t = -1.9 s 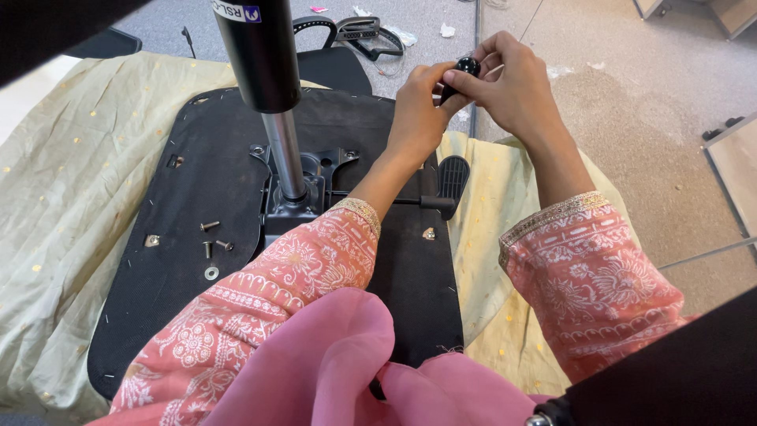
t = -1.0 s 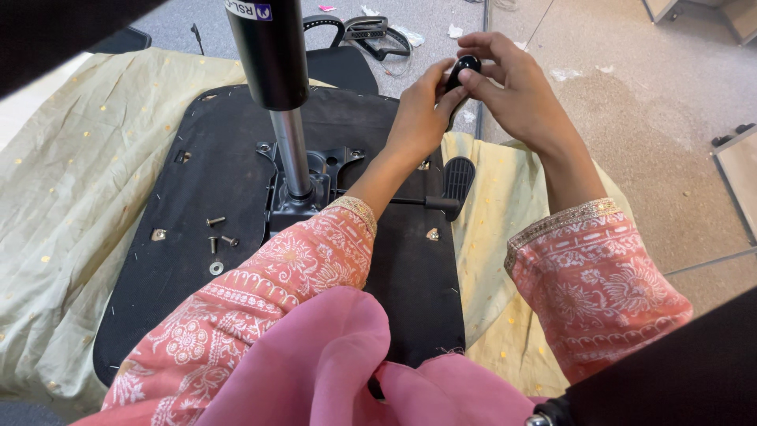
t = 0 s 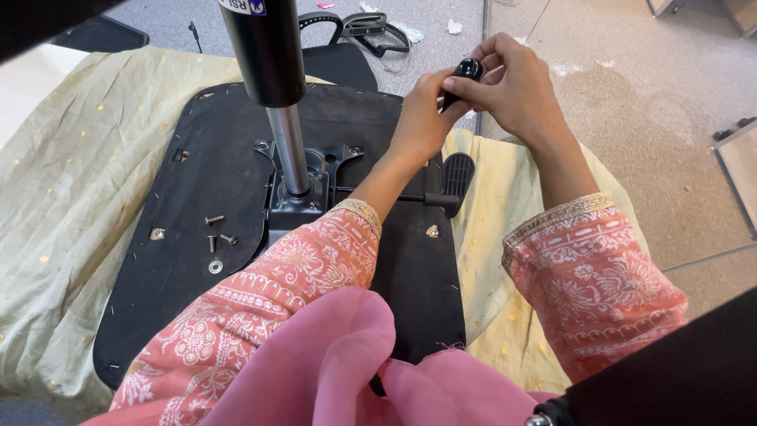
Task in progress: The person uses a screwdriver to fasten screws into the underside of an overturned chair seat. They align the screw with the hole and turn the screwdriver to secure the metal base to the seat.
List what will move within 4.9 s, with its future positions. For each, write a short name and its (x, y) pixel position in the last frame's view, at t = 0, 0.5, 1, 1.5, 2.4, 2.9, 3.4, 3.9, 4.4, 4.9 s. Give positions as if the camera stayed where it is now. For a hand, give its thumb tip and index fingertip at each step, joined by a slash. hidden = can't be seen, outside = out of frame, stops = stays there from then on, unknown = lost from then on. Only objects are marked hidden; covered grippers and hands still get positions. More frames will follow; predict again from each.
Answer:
left hand: (469, 100)/(462, 68) (463, 90)/(459, 73) (461, 92)/(456, 72) (469, 104)/(459, 78) (457, 97)/(453, 77) (461, 96)/(454, 74) (470, 112)/(463, 81) (459, 98)/(453, 80) (465, 107)/(452, 87) (471, 111)/(457, 88)
right hand: (454, 83)/(477, 61) (465, 80)/(473, 58) (471, 82)/(468, 54) (455, 85)/(477, 59) (467, 84)/(462, 55) (460, 89)/(469, 56) (457, 94)/(473, 67) (468, 87)/(462, 59) (450, 94)/(473, 69) (455, 90)/(470, 69)

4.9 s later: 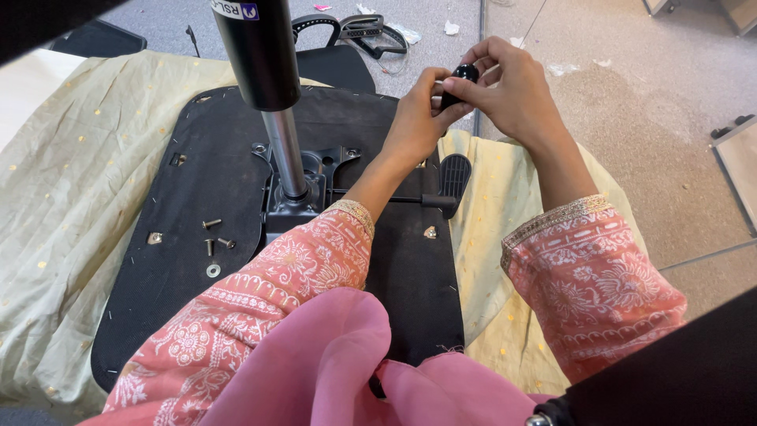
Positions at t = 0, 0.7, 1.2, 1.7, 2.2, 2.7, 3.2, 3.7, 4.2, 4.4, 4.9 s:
left hand: (468, 107)/(454, 84) (466, 106)/(453, 87) (457, 95)/(453, 78) (461, 97)/(455, 81) (463, 101)/(450, 82) (467, 106)/(457, 88) (461, 95)/(457, 81) (459, 95)/(455, 76) (466, 107)/(457, 86) (460, 97)/(455, 76) (468, 105)/(461, 82)
right hand: (451, 85)/(467, 64) (446, 90)/(475, 69) (461, 83)/(461, 57) (462, 84)/(456, 53) (448, 86)/(469, 63) (455, 87)/(474, 63) (461, 86)/(460, 59) (453, 90)/(458, 57) (446, 88)/(473, 71) (457, 89)/(458, 62) (443, 92)/(480, 74)

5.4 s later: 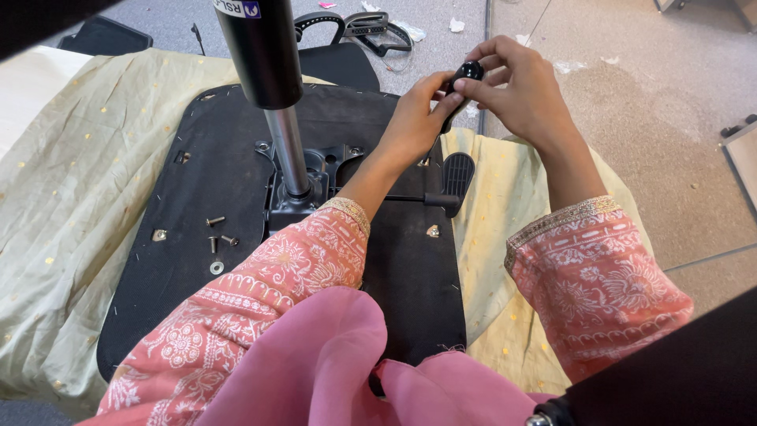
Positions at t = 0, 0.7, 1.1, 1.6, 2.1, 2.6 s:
right hand: (460, 87)/(473, 60) (462, 80)/(461, 56) (447, 86)/(476, 67) (462, 85)/(468, 62) (443, 87)/(469, 65) (459, 82)/(465, 58)

